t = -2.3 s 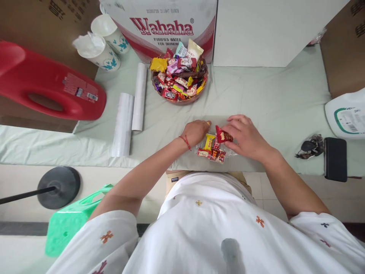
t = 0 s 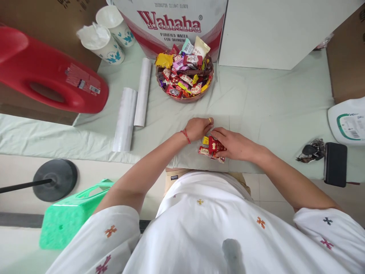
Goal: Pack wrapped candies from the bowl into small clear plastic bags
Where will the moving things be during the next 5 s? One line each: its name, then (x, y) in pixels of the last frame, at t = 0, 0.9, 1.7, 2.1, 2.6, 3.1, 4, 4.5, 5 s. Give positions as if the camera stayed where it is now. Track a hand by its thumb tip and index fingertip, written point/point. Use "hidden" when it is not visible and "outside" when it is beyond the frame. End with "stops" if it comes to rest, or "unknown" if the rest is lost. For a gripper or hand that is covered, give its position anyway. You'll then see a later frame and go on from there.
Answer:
small clear plastic bag of candies: (212, 148) (213, 147) (219, 148) (220, 149) (220, 150) (217, 150) (215, 150) (210, 150) (207, 151)
red candy packet with gold lettering: (215, 145) (216, 150) (220, 152) (220, 151) (219, 151) (218, 152) (215, 153) (210, 152) (208, 153)
left hand: (212, 125)/(210, 128) (211, 130)/(211, 133) (214, 150)/(210, 147) (215, 147)/(215, 137) (214, 146)/(214, 139) (214, 146)/(213, 138) (210, 147)/(210, 142) (200, 148)/(204, 147) (193, 164)/(202, 160)
right hand: (217, 153)/(210, 137) (222, 139)/(219, 133) (230, 141)/(229, 136) (236, 139)/(231, 139) (249, 148)/(246, 147) (223, 140)/(218, 139) (222, 158)/(214, 155) (213, 156)/(207, 148) (212, 155)/(206, 149)

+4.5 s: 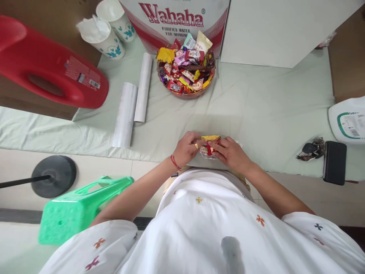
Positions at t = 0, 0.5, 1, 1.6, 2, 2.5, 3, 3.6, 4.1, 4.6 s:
small clear plastic bag of candies: (210, 147) (207, 148) (207, 150) (213, 146) (216, 146) (219, 145) stops
red candy packet with gold lettering: (210, 149) (208, 149) (208, 149) (214, 148) (217, 148) (220, 145) stops
left hand: (200, 144)/(204, 144) (193, 161)/(202, 156) (200, 166)/(203, 167) (208, 140)/(211, 141) (209, 140)/(212, 139) (213, 142)/(216, 142) stops
right hand: (213, 153)/(207, 145) (212, 152)/(206, 146) (212, 151)/(206, 145) (211, 152)/(208, 148) (221, 146)/(211, 140) (228, 155)/(222, 152) (226, 155)/(224, 156) (232, 150)/(226, 150) (243, 153)/(237, 153) (240, 151)/(236, 153)

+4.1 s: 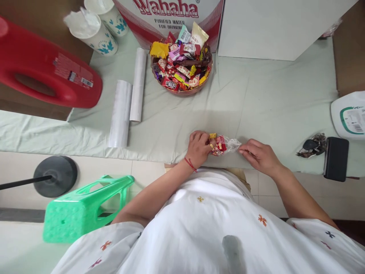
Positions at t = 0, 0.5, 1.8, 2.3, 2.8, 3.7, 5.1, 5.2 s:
left hand: (211, 142)/(214, 143) (210, 142)/(214, 143) (218, 149)/(222, 148) (218, 149)/(224, 144) (227, 150)/(224, 146) (222, 145)/(221, 147) (219, 146)/(221, 140) (218, 149)/(221, 139)
right hand: (242, 151)/(236, 151) (239, 149)/(235, 152) (231, 150)/(230, 152) (232, 142)/(233, 145) (234, 140)/(235, 143) (230, 137)/(231, 141) (218, 147)/(214, 146) (217, 150)/(213, 146)

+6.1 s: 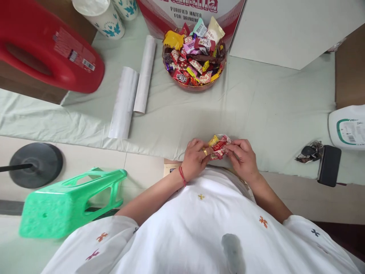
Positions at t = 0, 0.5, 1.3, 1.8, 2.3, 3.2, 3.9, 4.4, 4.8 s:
small clear plastic bag of candies: (219, 146) (223, 149) (219, 148) (217, 148) (211, 150) (215, 145) (217, 147) stops
red candy packet with gold lettering: (220, 146) (225, 150) (228, 85) (198, 69) stops
left hand: (211, 152)/(215, 153) (221, 171)/(220, 159) (205, 158)/(207, 158) (203, 151)/(203, 152) (203, 150)/(203, 151) (205, 138)/(210, 136) (208, 140)/(210, 143) (209, 140)/(210, 144) (211, 142)/(210, 147)
right hand: (228, 151)/(224, 145) (244, 152)/(239, 150) (231, 69)/(230, 84) (218, 96)/(218, 95) (214, 147)/(211, 148) (222, 151)/(221, 150) (226, 143)/(221, 142) (217, 155)/(216, 153) (219, 153)/(224, 155)

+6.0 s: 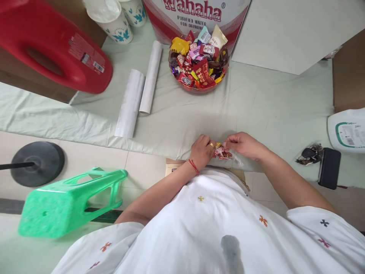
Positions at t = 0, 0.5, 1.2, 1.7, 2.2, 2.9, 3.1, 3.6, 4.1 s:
small clear plastic bag of candies: (221, 151) (220, 151) (220, 150) (214, 145) (210, 145) (220, 145) (222, 149) (223, 150) (221, 148)
left hand: (215, 143)/(212, 149) (215, 144)/(213, 149) (216, 144)/(213, 150) (208, 140)/(206, 134) (205, 140)/(205, 138) (218, 150)/(217, 140) (217, 149)/(217, 142) (218, 149)/(218, 142) (216, 149)/(217, 148)
right hand: (220, 146)/(225, 150) (218, 150)/(222, 153) (225, 149)/(222, 152) (223, 142)/(223, 144) (215, 151)/(210, 143) (217, 149)/(212, 141) (237, 149)/(231, 138) (240, 160)/(231, 161) (220, 139)/(217, 141)

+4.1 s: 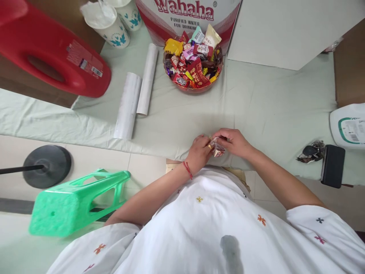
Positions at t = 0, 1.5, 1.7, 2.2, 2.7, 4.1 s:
small clear plastic bag of candies: (217, 147) (214, 142) (215, 140) (213, 143) (212, 146) (345, 40)
left hand: (213, 148)/(214, 148) (209, 150)/(210, 136) (209, 140)/(212, 133) (210, 132)/(203, 134) (204, 127)/(199, 125) (198, 146)/(198, 148)
right hand: (216, 139)/(213, 141) (213, 146)/(213, 137) (213, 148)/(214, 136) (214, 137)/(212, 138) (218, 138)/(208, 142) (364, 62)/(359, 66)

